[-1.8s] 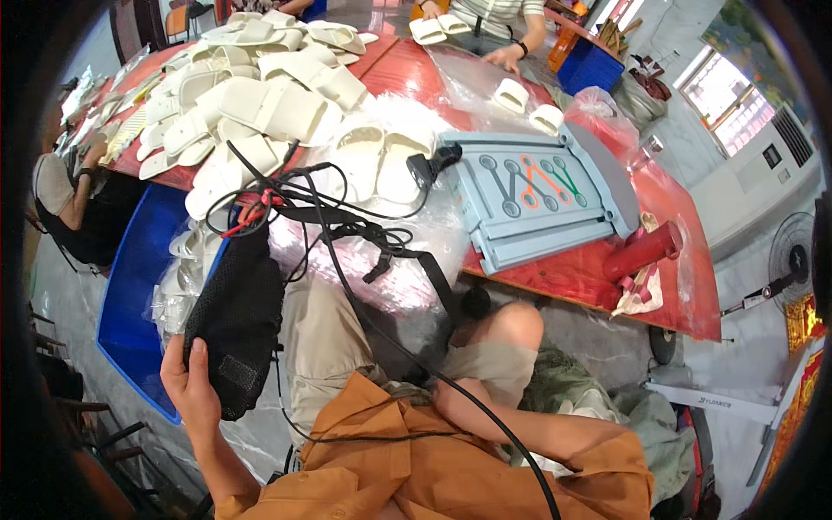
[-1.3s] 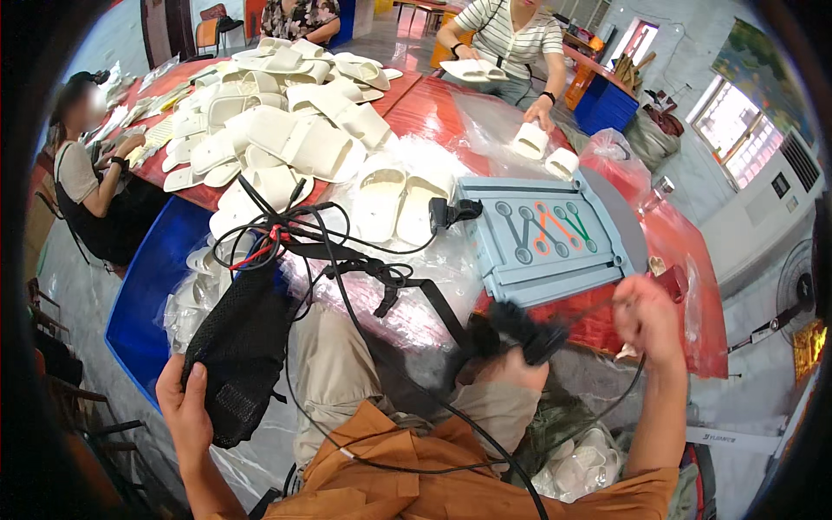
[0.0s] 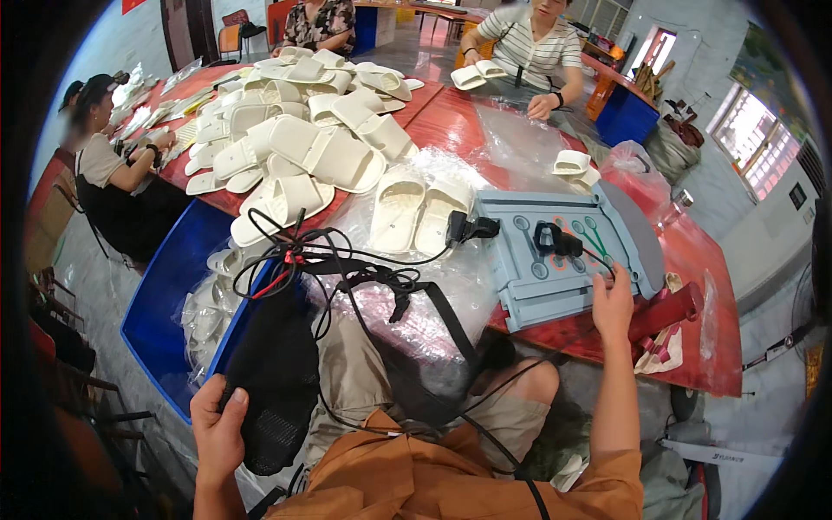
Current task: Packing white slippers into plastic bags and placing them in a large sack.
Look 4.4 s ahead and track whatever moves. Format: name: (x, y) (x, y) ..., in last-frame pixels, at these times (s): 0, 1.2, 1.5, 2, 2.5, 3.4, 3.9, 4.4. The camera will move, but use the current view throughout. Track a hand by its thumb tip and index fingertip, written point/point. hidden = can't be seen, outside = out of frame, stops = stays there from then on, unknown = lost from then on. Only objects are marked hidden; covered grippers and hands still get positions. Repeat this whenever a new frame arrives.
black mesh waist pouch with strap and cables: (270, 377) (326, 386) (342, 388) (356, 409) (354, 405) (336, 397) (334, 403) (331, 396)
left hand: (241, 389)/(236, 407) (347, 435)/(327, 444) (388, 446)/(377, 441) (316, 379)/(308, 362) (256, 231)/(265, 229) (366, 226)/(372, 222) (400, 262)/(388, 255) (405, 199)/(413, 203)
right hand: (598, 278)/(611, 264) (367, 426)/(367, 381) (373, 394)/(363, 373) (375, 401)/(354, 382) (378, 402)/(353, 382) (358, 398)/(354, 369) stops

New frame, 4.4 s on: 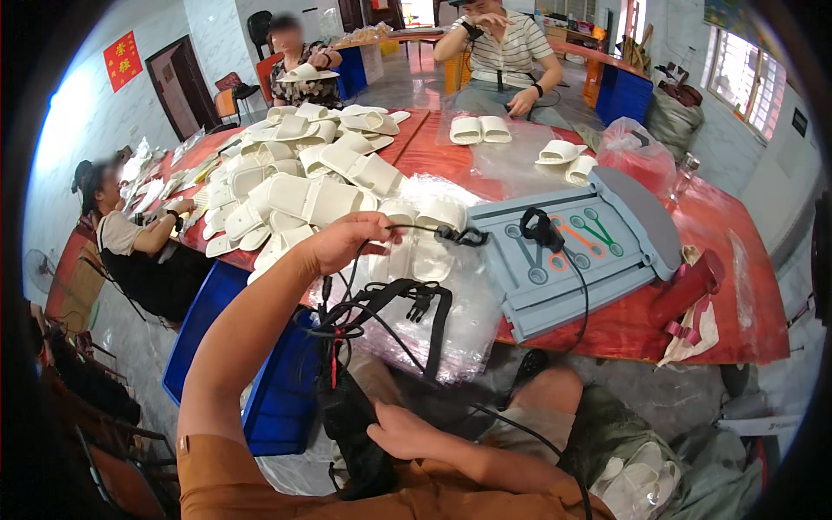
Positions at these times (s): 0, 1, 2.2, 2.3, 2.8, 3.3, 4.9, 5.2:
black mesh waist pouch with strap and cables: (351, 422) (359, 421) (366, 448) (367, 455) (368, 458) (368, 460) (376, 428) (372, 426)
black wrist camera with strap and cable: (462, 237) (459, 318) (405, 385) (402, 389) (400, 400) (398, 388) (248, 122) (262, 147)
left hand: (386, 232)/(397, 235) (408, 324)/(413, 271) (379, 406)/(363, 377) (367, 402)/(354, 385) (353, 434)/(359, 410) (385, 427)/(360, 390) (179, 27)/(187, 21) (228, 26)/(232, 19)
right hand: (370, 426)/(371, 400) (378, 420)/(369, 396) (378, 426)/(389, 430) (378, 430)/(385, 423) (373, 428)/(365, 408) (360, 423)/(365, 414) (401, 427)/(380, 412) (400, 436)/(380, 423)

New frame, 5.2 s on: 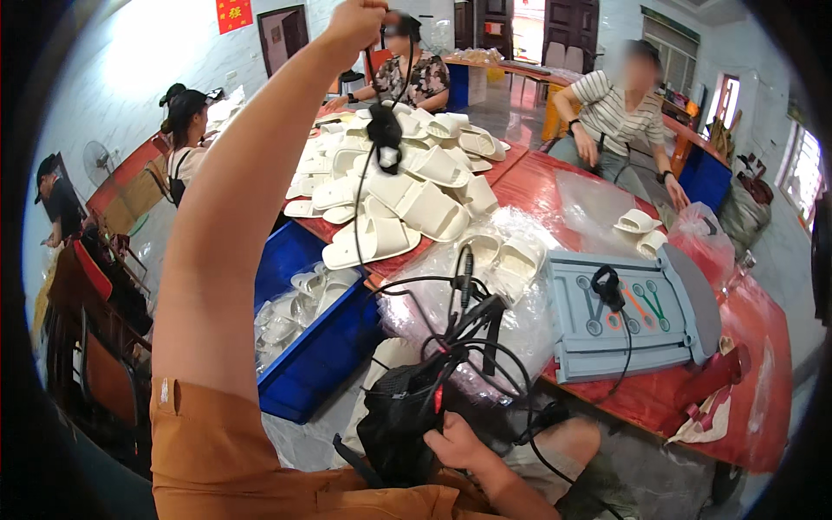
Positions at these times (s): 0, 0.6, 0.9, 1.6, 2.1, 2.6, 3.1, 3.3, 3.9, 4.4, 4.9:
black mesh waist pouch with strap and cables: (400, 419) (367, 421) (380, 420) (372, 406) (336, 405) (318, 398) (300, 430) (300, 432) (290, 430) (308, 436) (280, 459)
black wrist camera with strap and cable: (383, 134) (499, 232) (509, 268) (507, 276) (492, 273) stops
left hand: (381, 12)/(383, 6) (553, 144)/(564, 146) (567, 198)/(575, 194) (499, 251)/(500, 238) (407, 334)/(399, 304) (459, 299)/(468, 295) (406, 303)/(410, 267) (363, 268)/(369, 218) (317, 343)/(336, 389) (324, 398)/(322, 391) (283, 410)/(285, 416)
right hand: (424, 435)/(409, 418) (394, 434)/(379, 398) (398, 425)/(388, 390) (392, 424)/(387, 390) (355, 404)/(351, 378) (330, 397)/(327, 376) (323, 435)/(307, 421) (324, 437)/(307, 420) (314, 440)/(294, 415) (316, 437)/(298, 416) outside

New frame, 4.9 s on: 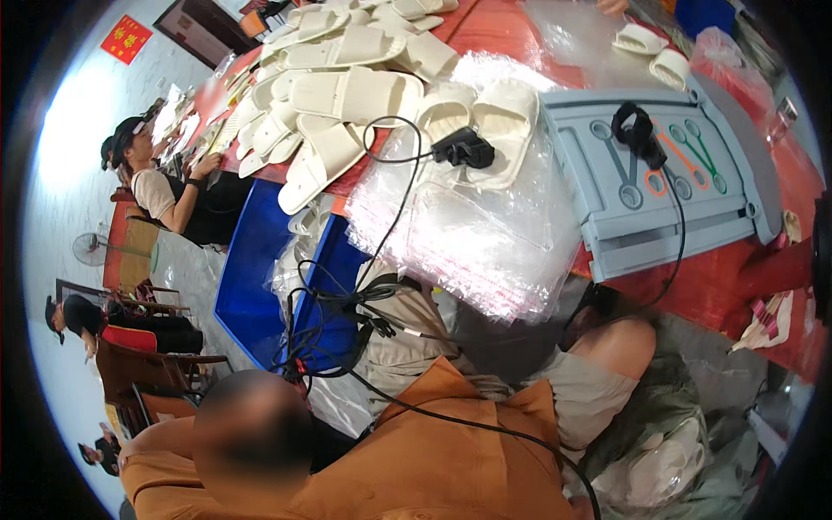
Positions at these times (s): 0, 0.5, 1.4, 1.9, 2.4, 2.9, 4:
black mesh waist pouch with strap and cables: (318, 435) (302, 448) (341, 455) (353, 450) (365, 437) (382, 426) (388, 423)
left hand: (298, 392)/(305, 394) (313, 435)/(315, 437) (350, 470)/(354, 455) (360, 464)/(369, 435) (339, 387)/(379, 409) (350, 391)/(413, 387) (399, 404)/(406, 402)
right hand: (583, 471)/(578, 468) (577, 457)/(569, 452) (588, 449)/(579, 443) (591, 448)/(579, 441) (593, 443)/(579, 434) (575, 437)/(566, 427) (568, 424)/(558, 430)

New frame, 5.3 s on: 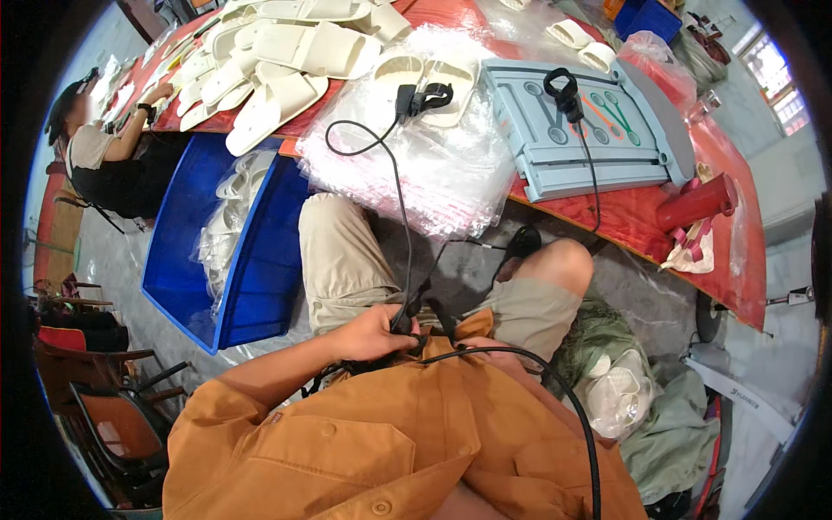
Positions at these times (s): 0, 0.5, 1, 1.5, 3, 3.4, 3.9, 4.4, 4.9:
black mesh waist pouch with strap and cables: (397, 331) (360, 348) (356, 368) (367, 364) (345, 350) (346, 345) (336, 345) (338, 344) (338, 337)
left hand: (415, 342)/(414, 333) (369, 313)/(376, 316) (335, 322)/(325, 304) (361, 354)/(360, 338) (343, 322)/(364, 326) (341, 320)/(363, 329) (339, 346)/(343, 323) (337, 341)/(341, 319) (337, 331)/(340, 312)
right hand: (469, 356)/(461, 345) (484, 371)/(475, 354) (487, 367)/(479, 351) (486, 360)/(482, 343) (378, 312)/(377, 303) (370, 343)/(370, 338) (352, 348)/(354, 346) stops

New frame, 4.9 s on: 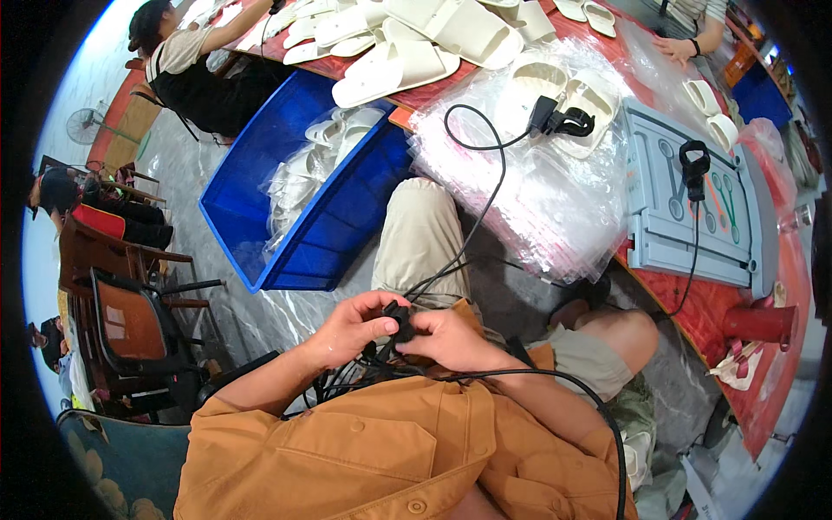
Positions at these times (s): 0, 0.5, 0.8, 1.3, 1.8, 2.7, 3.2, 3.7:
left hand: (396, 326)/(406, 306) (395, 329)/(401, 307) (398, 342)/(399, 315) (410, 348)/(410, 323) (411, 345)/(411, 324) (397, 325)/(408, 312) (390, 324)/(400, 312) (391, 318)/(398, 298)
right hand: (398, 344)/(400, 344) (413, 323)/(411, 315) (407, 333)/(406, 323) (416, 324)/(418, 323) (424, 319)/(420, 308) (433, 293)/(428, 289) (429, 293)/(421, 273) (389, 334)/(387, 321)

